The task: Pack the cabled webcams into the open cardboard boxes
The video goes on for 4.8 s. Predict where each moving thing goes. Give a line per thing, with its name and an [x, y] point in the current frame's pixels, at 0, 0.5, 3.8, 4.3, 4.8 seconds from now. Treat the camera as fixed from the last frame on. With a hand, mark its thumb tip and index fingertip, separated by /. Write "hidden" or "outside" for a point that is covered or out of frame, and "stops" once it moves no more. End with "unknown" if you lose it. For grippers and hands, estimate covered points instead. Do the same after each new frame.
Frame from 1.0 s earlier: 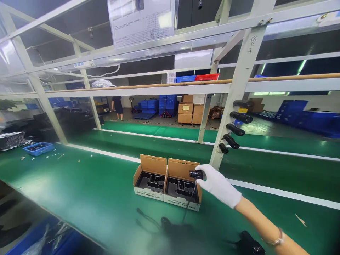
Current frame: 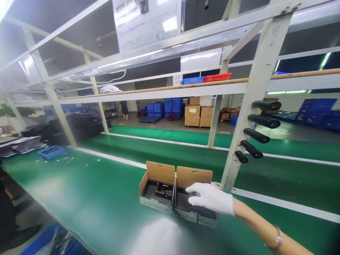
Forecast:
black cabled webcam: [193, 196] [203, 190] hidden hidden outside
left hand: [177, 230]/[178, 235] [207, 196]/[209, 190] unknown
right hand: [195, 201]/[188, 195] [203, 195]/[202, 191] outside/[225, 241] outside outside

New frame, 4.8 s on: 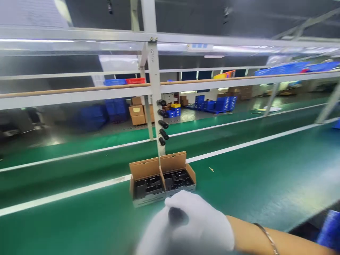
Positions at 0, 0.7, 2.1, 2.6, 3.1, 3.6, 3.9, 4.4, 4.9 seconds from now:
black cabled webcam: [177, 216] [168, 212] [151, 182] [136, 182] [150, 180] [147, 187] hidden hidden hidden
open cardboard box: [147, 182] [147, 182] [147, 182] [147, 182] [147, 182] [147, 182] [145, 179] [152, 177] [167, 172]
open cardboard box: hidden [28, 230] [28, 230] [28, 230] [28, 230] [28, 230] [28, 230] [110, 191] [137, 181]
right hand: [172, 235]/[164, 209] [172, 217]/[161, 202] [156, 183]/[153, 181] [139, 177]/[137, 175] [154, 180]/[158, 176] unknown

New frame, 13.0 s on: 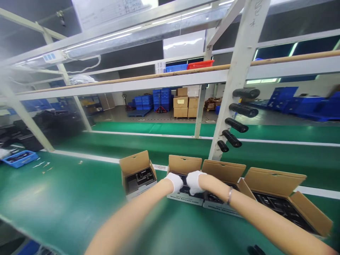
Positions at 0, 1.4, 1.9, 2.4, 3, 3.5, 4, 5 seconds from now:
black cabled webcam: [257, 251] outside [262, 235] outside outside [175, 169] [174, 178] [173, 180]
right hand: [187, 195]/[189, 191] outside [260, 247]/[245, 223] outside outside/[206, 241] [181, 170]/[178, 168] [179, 179]/[179, 178] [177, 183]/[179, 181]

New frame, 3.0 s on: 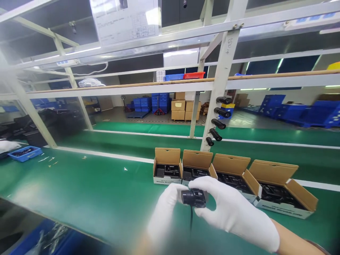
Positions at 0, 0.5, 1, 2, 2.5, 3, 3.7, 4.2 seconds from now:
black cabled webcam: [193, 198] [172, 160] [172, 169] [170, 169] hidden hidden hidden hidden
right hand: [202, 206]/[190, 193] [177, 161]/[174, 160] [175, 169]/[175, 169] [173, 172]/[175, 171] [174, 175]/[176, 178] unknown

